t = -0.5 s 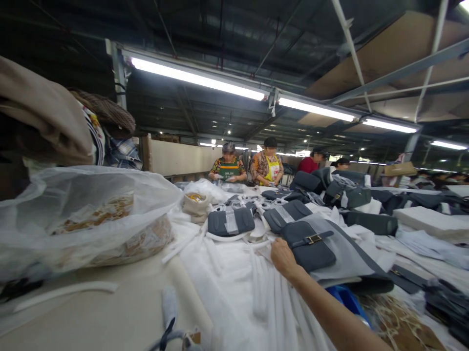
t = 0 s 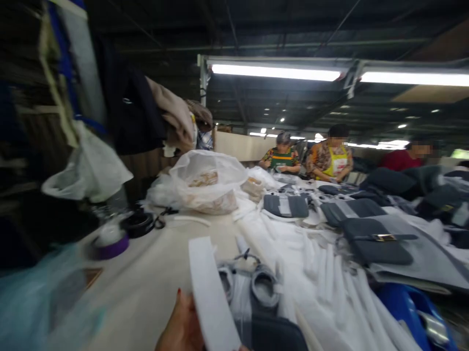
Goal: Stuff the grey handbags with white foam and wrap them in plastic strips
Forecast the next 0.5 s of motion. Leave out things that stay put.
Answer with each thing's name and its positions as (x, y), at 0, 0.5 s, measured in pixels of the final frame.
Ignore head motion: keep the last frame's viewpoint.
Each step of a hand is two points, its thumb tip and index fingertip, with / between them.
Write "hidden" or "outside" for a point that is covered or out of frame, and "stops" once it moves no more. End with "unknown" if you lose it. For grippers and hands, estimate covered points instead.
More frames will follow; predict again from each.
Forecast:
white foam strip: (261, 263) (117, 331)

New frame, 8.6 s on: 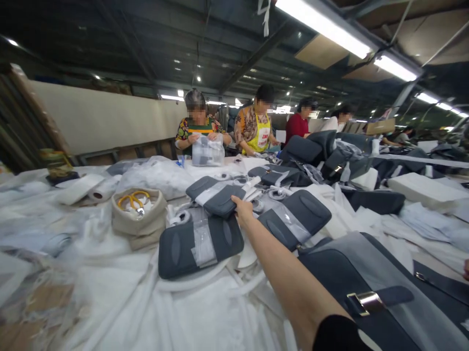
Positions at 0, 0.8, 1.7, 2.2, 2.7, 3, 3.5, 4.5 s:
grey handbag with gold buckle: (381, 297) (363, 324) hidden hidden hidden hidden hidden hidden

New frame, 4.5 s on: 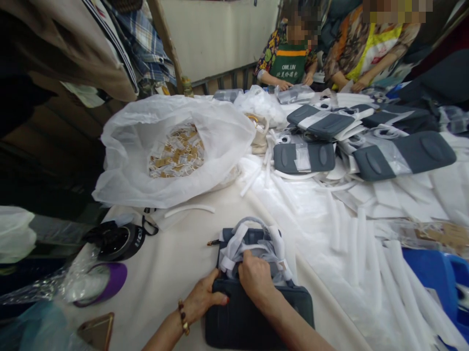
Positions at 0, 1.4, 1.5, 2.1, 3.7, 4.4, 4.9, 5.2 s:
left hand: (228, 300)/(226, 284) (229, 294)/(229, 281) (229, 294)/(228, 282) (229, 294)/(228, 281) (221, 259)/(212, 270) (220, 259)/(216, 263) unknown
right hand: (245, 263)/(242, 261) (275, 255)/(275, 264) (280, 263)/(285, 275) (289, 276)/(287, 266) (296, 290)/(289, 279) (295, 290)/(289, 281) stops

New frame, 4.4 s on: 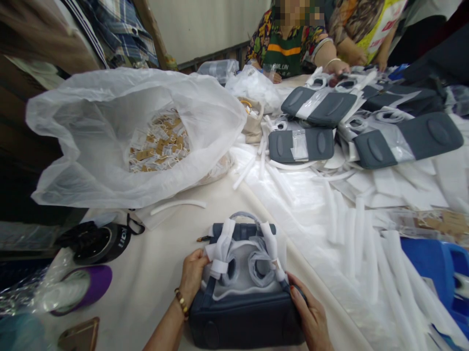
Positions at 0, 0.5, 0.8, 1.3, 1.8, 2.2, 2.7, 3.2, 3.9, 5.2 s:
right hand: (290, 287)/(284, 276) (292, 289)/(283, 280) (291, 287)/(281, 278) (287, 283)/(283, 284) (287, 279)/(288, 283) (278, 300)/(280, 289) (253, 270)/(255, 273) (259, 244)/(257, 259) (238, 250)/(237, 252) (279, 271)/(281, 257)

